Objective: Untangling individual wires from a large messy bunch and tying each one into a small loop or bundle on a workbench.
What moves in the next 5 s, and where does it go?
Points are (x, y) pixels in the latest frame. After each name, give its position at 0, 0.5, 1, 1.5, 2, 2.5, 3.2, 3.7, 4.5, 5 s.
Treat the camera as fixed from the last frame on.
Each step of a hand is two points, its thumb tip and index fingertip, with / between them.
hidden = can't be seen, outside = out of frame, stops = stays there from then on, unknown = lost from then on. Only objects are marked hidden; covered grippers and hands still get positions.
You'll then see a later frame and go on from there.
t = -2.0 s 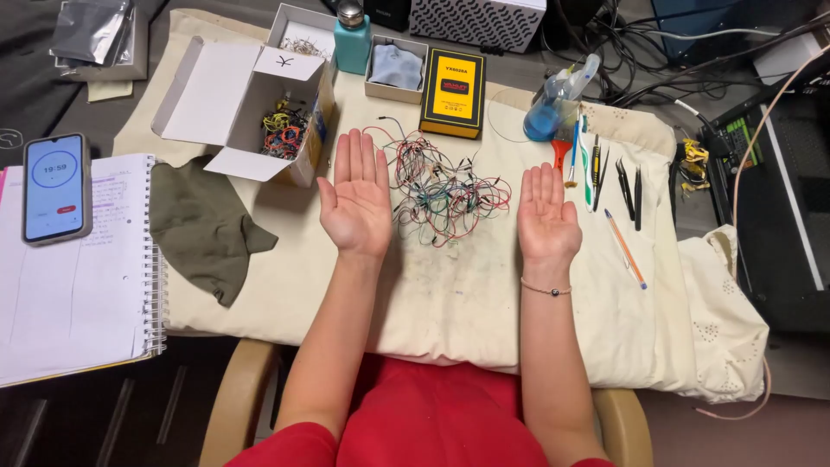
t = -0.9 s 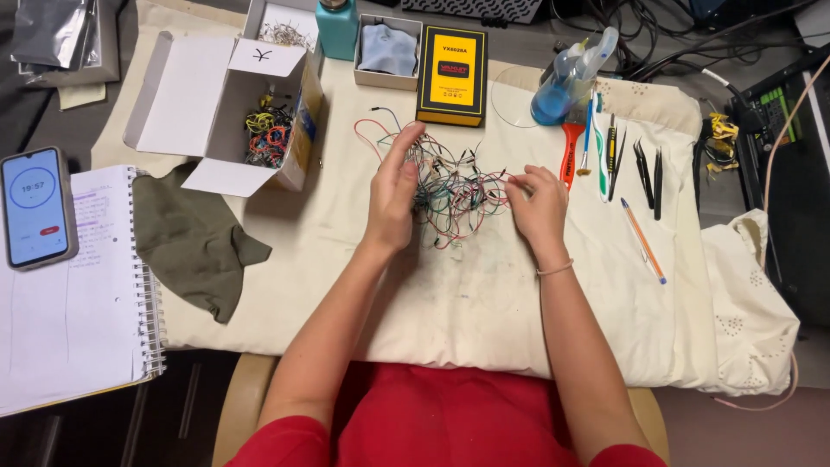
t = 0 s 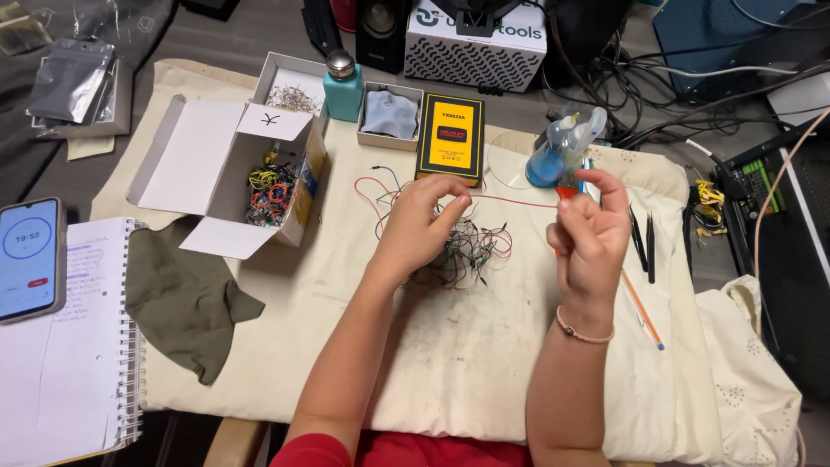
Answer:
red jumper wire: (511, 200) (511, 201) (517, 229) (550, 215) (514, 196) (493, 266) (505, 205) (481, 199) (494, 246) (487, 221)
left hand: (467, 199)/(470, 203) (452, 217)/(459, 232) (464, 194)/(462, 150) (468, 229)/(471, 247) (435, 199)/(452, 207) (460, 192)/(471, 171) (479, 231)/(490, 242) (483, 209)/(500, 195) (481, 263)/(497, 265) (477, 223)/(494, 220)
right hand: (564, 202)/(583, 174) (583, 195)/(582, 186) (546, 230)/(542, 221) (667, 208)/(665, 200) (584, 211)/(578, 201) (532, 306)/(521, 301) (556, 215)/(588, 167) (477, 218)/(467, 217) (514, 217)/(509, 213) (500, 233)/(497, 229)

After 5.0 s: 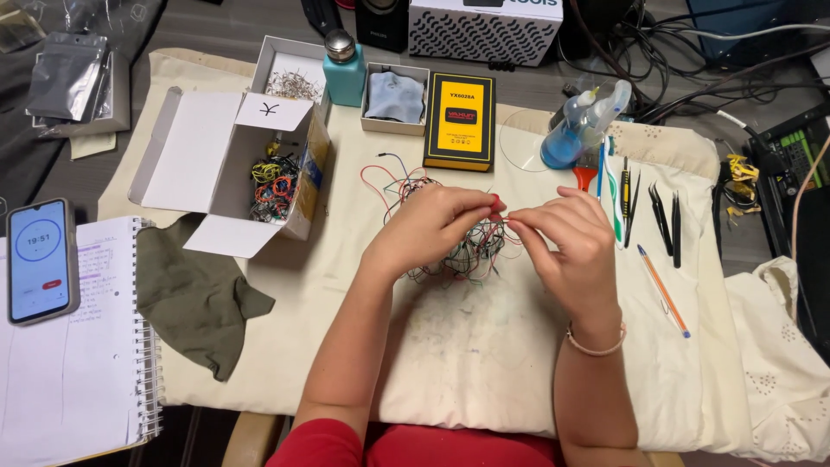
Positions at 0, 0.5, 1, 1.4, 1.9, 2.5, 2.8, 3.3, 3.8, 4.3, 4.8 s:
red jumper wire: (498, 206) (511, 223) (512, 207) (509, 207) (508, 200) (510, 205) (514, 203) (509, 213) (500, 199) (508, 202) (506, 196)
left hand: (487, 209)/(506, 205) (511, 236)/(522, 233) (510, 213)/(498, 194) (502, 216)/(509, 207) (494, 207)/(504, 200) (501, 209)/(518, 187) (505, 202)/(513, 195) (498, 205)/(508, 199) (489, 193)/(498, 187) (496, 195)/(501, 193) (495, 190)/(501, 188)
right hand: (512, 219)/(509, 214) (518, 206)/(515, 205) (516, 204)/(510, 200) (513, 207)/(512, 200) (514, 196)/(512, 188) (514, 213)/(523, 181) (521, 206)/(527, 187) (526, 199)/(527, 201) (505, 199)/(506, 193) (520, 200)/(508, 196) (515, 202)/(517, 178)

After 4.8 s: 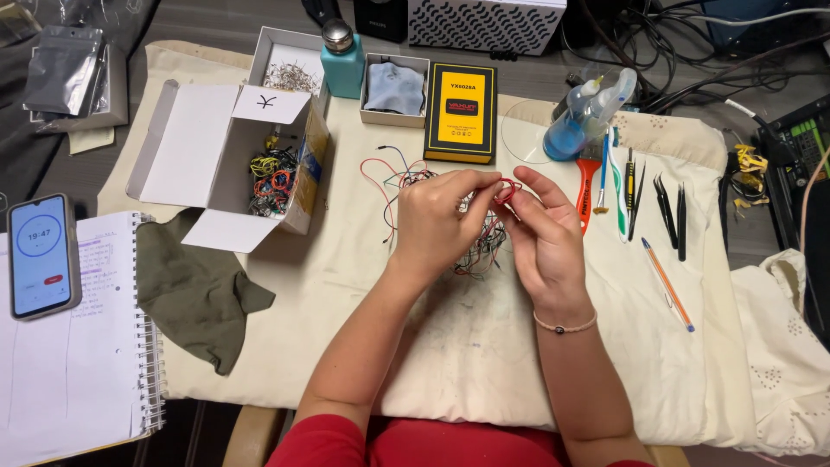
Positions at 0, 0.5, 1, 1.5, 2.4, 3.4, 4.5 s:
red jumper wire: (506, 189) (510, 188) (516, 195) (516, 197) (520, 208) (511, 206) (519, 201)
left hand: (495, 183)/(500, 181) (499, 184)/(507, 177) (507, 197)/(516, 183) (507, 204)/(518, 184) (509, 203)/(524, 190) (496, 196)/(510, 188) (503, 211)/(508, 198)
right hand: (515, 195)/(517, 171) (522, 195)/(529, 178) (532, 190)/(531, 181) (533, 191)/(535, 181) (536, 214)/(538, 184) (529, 203)/(557, 183) (537, 209)/(544, 193)

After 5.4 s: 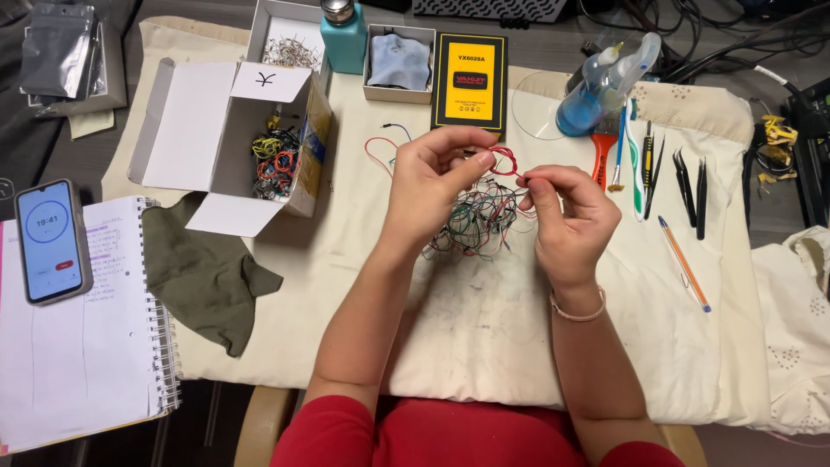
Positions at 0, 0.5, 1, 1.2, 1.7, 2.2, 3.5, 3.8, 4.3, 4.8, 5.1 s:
red jumper wire: (502, 161) (466, 131) (221, 121) (238, 130) hidden hidden hidden hidden hidden hidden hidden
green jumper wire: hidden hidden hidden hidden hidden hidden (466, 160) (525, 183) (503, 166) (522, 198) (520, 210)
left hand: (492, 157)/(491, 138) (467, 143)/(460, 125) (223, 129)/(221, 122) (236, 136)/(237, 131) (380, 106)/(374, 90) (486, 168)/(491, 138) (415, 140)/(442, 155) (520, 193)/(525, 219) (510, 161)/(519, 140) (516, 213)/(532, 209) (515, 224)/(520, 240)
right hand: (531, 176)/(530, 173) (515, 177)/(524, 147) (520, 196)/(512, 174) (519, 187)/(510, 171) (513, 194)/(502, 190) (494, 194)/(491, 192) (493, 206)/(494, 169) (504, 203)/(505, 155) (524, 201)/(507, 201) (533, 214)/(521, 218) (538, 200)/(515, 195)

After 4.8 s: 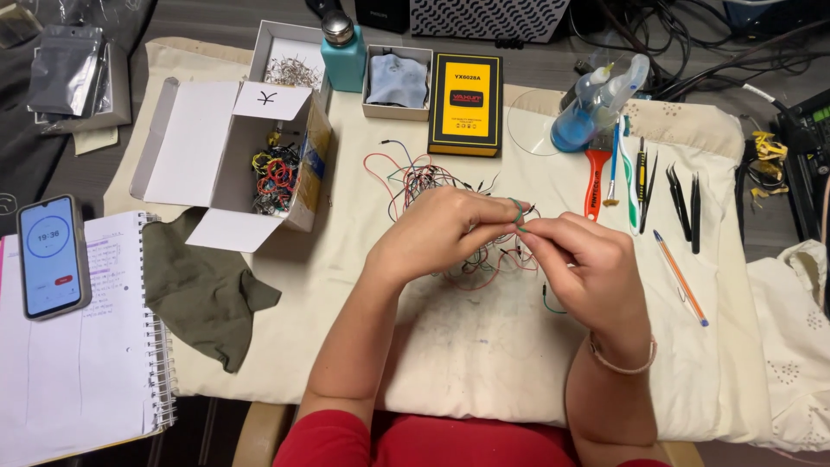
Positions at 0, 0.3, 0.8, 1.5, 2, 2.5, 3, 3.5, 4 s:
green jumper wire: (519, 214) (516, 226) (496, 186) (485, 164) (510, 227) (514, 203) (514, 200) (515, 206) (508, 195)
left hand: (513, 229)/(528, 225) (512, 240)/(517, 256) (500, 194)/(503, 204) (489, 175)/(502, 164) (508, 247)/(517, 239) (517, 221)/(517, 184) (507, 205)/(513, 195) (507, 199)/(516, 191) (496, 192)/(504, 181)
right hand: (530, 230)/(518, 234) (534, 216)/(511, 211) (524, 225)/(508, 225) (506, 212)/(495, 203) (514, 224)/(505, 221) (524, 199)/(522, 191) (526, 194)/(517, 187) (527, 196)/(525, 187) (511, 210)/(520, 180)

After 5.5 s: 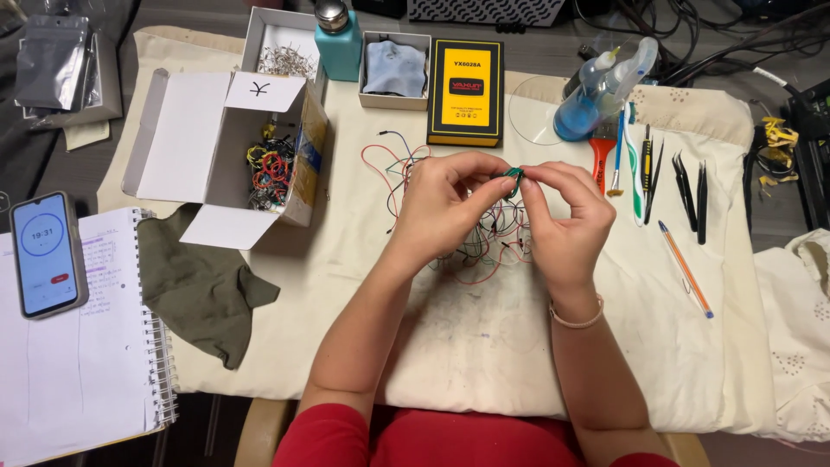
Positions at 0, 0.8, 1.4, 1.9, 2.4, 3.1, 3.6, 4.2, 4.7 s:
green jumper wire: (514, 178) (524, 179) (526, 172) (530, 188) (448, 134) hidden hidden hidden hidden
thin dark jumper wire: hidden hidden hidden hidden hidden hidden (490, 184) (510, 167) (530, 207)
left hand: (509, 183)/(510, 171) (513, 178)/(518, 169) (516, 181)/(518, 173) (520, 183)/(525, 173) (440, 139)/(440, 129) (284, 127)/(221, 111) (496, 199)/(495, 155) (497, 186)/(511, 176) (514, 211)/(538, 197)
right hand: (526, 177)/(523, 172) (537, 193)/(549, 165) (535, 174)/(540, 175) (552, 189)/(542, 186) (534, 185)/(535, 151) (501, 181)/(503, 170) (504, 183)/(501, 180) (524, 169)/(514, 168) (539, 200)/(539, 196)

